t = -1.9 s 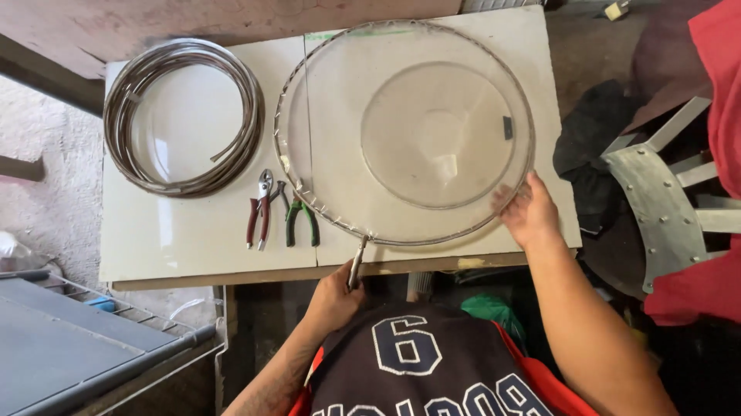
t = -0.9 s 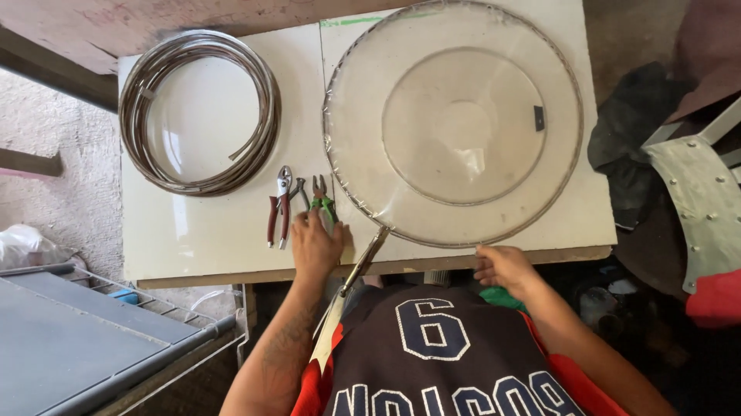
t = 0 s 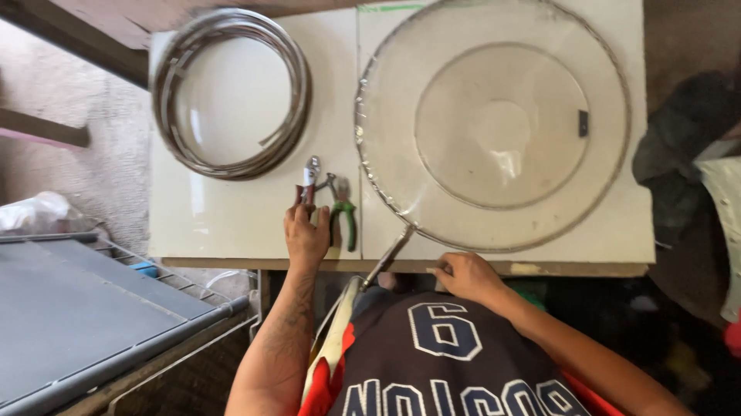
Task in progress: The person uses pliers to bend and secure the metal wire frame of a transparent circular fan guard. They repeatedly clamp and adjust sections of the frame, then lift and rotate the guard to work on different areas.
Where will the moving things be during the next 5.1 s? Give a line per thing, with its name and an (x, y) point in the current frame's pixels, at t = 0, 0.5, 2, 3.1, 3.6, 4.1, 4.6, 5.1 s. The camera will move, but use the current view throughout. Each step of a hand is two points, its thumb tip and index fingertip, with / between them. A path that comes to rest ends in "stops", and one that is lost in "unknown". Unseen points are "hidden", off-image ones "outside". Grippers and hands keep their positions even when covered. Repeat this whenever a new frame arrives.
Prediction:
large transparent circular guard with metal rim: (492, 124) (494, 129) (498, 122) (503, 113) (509, 113) (528, 100) outside outside
red-handled slip-joint pliers: (308, 192) (297, 199) (400, 261) (395, 251) (401, 255) (404, 233) (435, 175) (464, 25)
metal locking pliers: (388, 258) (388, 258) (369, 250) (370, 245) (373, 242) (380, 211) outside outside
left hand: (325, 209)/(313, 208) (303, 214)/(296, 216) (396, 302)/(415, 272) (384, 289)/(387, 289) (397, 293)/(410, 270) (413, 257)/(411, 249) (438, 209)/(432, 203) (467, 113)/(435, 68)
right hand: (437, 271)/(441, 267) (446, 252)/(451, 243) (439, 231)/(447, 224) (441, 224)/(446, 216) (448, 222)/(456, 216) (475, 185)/(485, 180) outside outside

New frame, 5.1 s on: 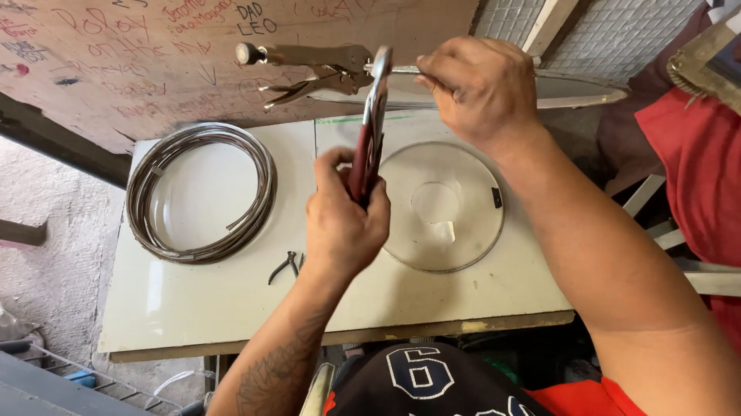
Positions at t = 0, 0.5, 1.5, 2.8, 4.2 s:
large transparent circular guard with metal rim: (452, 90) (456, 82) (468, 84) (471, 80) (476, 81)
red-handled slip-joint pliers: (369, 133) (353, 91) (365, 115) (365, 112) (378, 128)
metal locking pliers: (313, 67) (297, 49) (308, 68) (309, 64) (332, 59)
left hand: (379, 187)/(353, 159) (362, 155)/(334, 92) (374, 163)/(345, 111) (377, 155)/(352, 106) (391, 159)/(387, 179)
right hand: (417, 72)/(420, 66) (414, 60)/(418, 55) (429, 69)/(427, 73) (419, 65)/(415, 56) (429, 67)/(427, 52)

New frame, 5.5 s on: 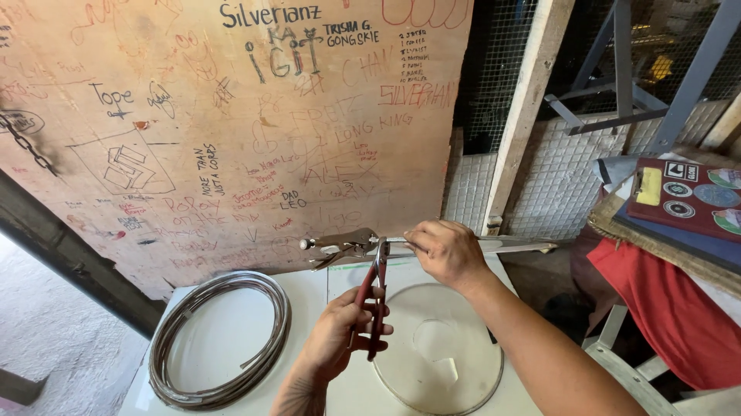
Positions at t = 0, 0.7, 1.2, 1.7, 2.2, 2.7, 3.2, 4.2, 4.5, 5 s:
large transparent circular guard with metal rim: (443, 245) (442, 247) (444, 244) (441, 247) (442, 248) (442, 251) (445, 276) (449, 232) (447, 224) (448, 252)
red-handled slip-joint pliers: (375, 292) (376, 291) (379, 300) (381, 299) (385, 299) (376, 309) (391, 348) outside outside outside
metal locking pliers: (340, 245) (339, 246) (342, 243) (335, 255) (336, 257) (322, 273) (344, 328) (343, 174) (346, 150) (341, 249)
left hand: (365, 320)/(383, 296) (369, 325)/(379, 309) (377, 339)/(393, 313) (378, 336)/(396, 307) (380, 338)/(399, 311) (371, 350)/(388, 324) (382, 396)/(399, 364) outside outside outside
right hand: (409, 242)/(407, 238) (410, 241)/(407, 240) (412, 237)/(410, 236) (404, 246)/(402, 244) (403, 248)/(405, 247) (447, 242)/(458, 231) (441, 296)/(426, 310) (443, 176)/(430, 196) (439, 157)/(420, 178) (442, 226)/(429, 245)

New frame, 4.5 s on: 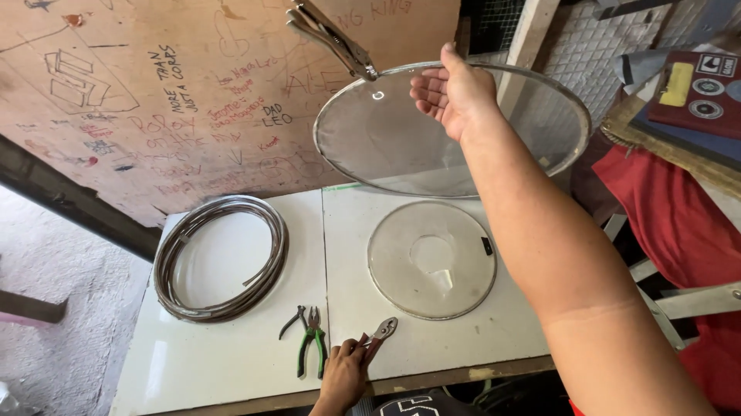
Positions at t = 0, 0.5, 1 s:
large transparent circular guard with metal rim: (452, 129) (451, 161) (456, 162)
red-handled slip-joint pliers: (375, 343) (363, 352) (329, 316)
metal locking pliers: (332, 39) (334, 161) (346, 212)
left hand: (361, 361)/(364, 343) (360, 372)/(355, 385) (353, 338)/(340, 337)
right hand: (445, 44)/(422, 75) (446, 132)/(431, 153) (441, 153)/(436, 173)

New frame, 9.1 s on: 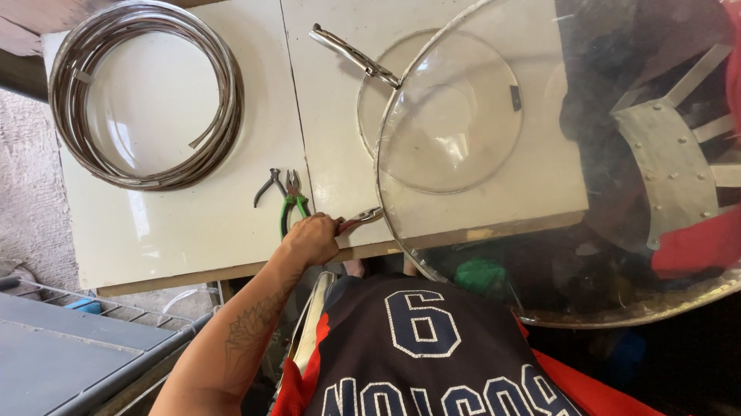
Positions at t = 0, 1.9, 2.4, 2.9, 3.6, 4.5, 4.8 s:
large transparent circular guard with metal rim: hidden hidden hidden (578, 155) (570, 138) (520, 65) (551, 65)
red-handled slip-joint pliers: (347, 225) (359, 243) (362, 260) (342, 249) (332, 169) (326, 159) (334, 160)
metal locking pliers: hidden hidden hidden (372, 28) outside (236, 53) (266, 52)
left hand: (331, 237)/(334, 236) (346, 261)/(340, 263) (358, 276)/(354, 285) (330, 275)/(337, 274) (329, 196)/(338, 195) (346, 173)/(342, 167) (350, 177)/(345, 170)

